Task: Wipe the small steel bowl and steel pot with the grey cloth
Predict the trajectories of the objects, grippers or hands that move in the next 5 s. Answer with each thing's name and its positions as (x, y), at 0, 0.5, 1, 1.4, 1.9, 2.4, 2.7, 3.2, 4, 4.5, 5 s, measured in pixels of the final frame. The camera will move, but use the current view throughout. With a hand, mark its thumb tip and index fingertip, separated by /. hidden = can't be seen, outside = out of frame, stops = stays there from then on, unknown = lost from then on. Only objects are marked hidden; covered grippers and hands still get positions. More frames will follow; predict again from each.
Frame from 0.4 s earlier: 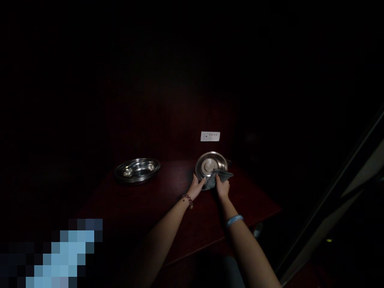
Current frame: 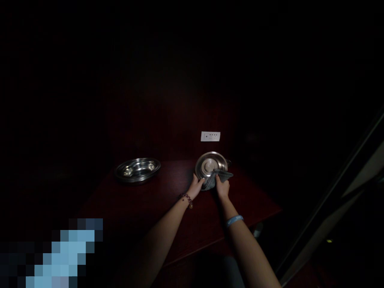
left hand: (205, 178)/(201, 168) (198, 172)/(199, 168) unknown

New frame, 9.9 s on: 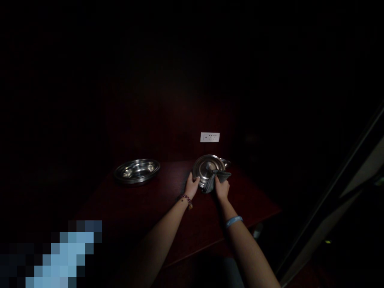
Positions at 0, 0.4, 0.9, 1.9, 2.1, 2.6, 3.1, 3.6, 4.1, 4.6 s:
left hand: (200, 177)/(198, 171) (201, 177)/(198, 171) (204, 179)/(199, 172) (203, 176)/(200, 172) (206, 179)/(203, 178) (196, 171)/(198, 172) (206, 180)/(202, 179) (198, 172)/(200, 172) (206, 180)/(203, 180) (205, 180)/(204, 180)

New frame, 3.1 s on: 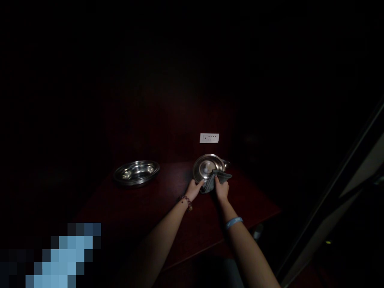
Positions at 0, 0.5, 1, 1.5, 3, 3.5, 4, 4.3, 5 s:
left hand: (205, 181)/(202, 180) (198, 173)/(200, 173) (206, 181)/(203, 181) (204, 181)/(204, 181) (195, 171)/(196, 168) (203, 176)/(202, 175) (200, 173)/(200, 171) (206, 180)/(203, 177) (199, 173)/(200, 173)

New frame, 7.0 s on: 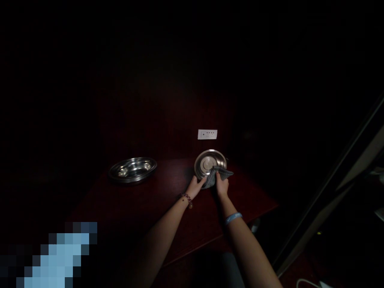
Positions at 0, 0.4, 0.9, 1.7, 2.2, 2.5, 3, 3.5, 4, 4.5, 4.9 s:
left hand: (206, 176)/(203, 170) (204, 176)/(202, 171) (199, 171)/(198, 167) (196, 170)/(197, 167) (205, 177)/(202, 172) (198, 170)/(197, 167) (204, 176)/(201, 170) (200, 172)/(196, 167) (199, 173)/(197, 170) (201, 173)/(196, 168) (203, 177)/(200, 172)

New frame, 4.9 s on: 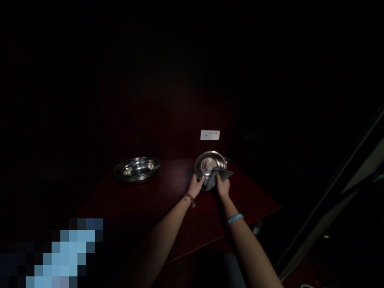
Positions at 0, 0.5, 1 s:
left hand: (205, 177)/(202, 172) (198, 170)/(199, 169) (200, 171)/(197, 167)

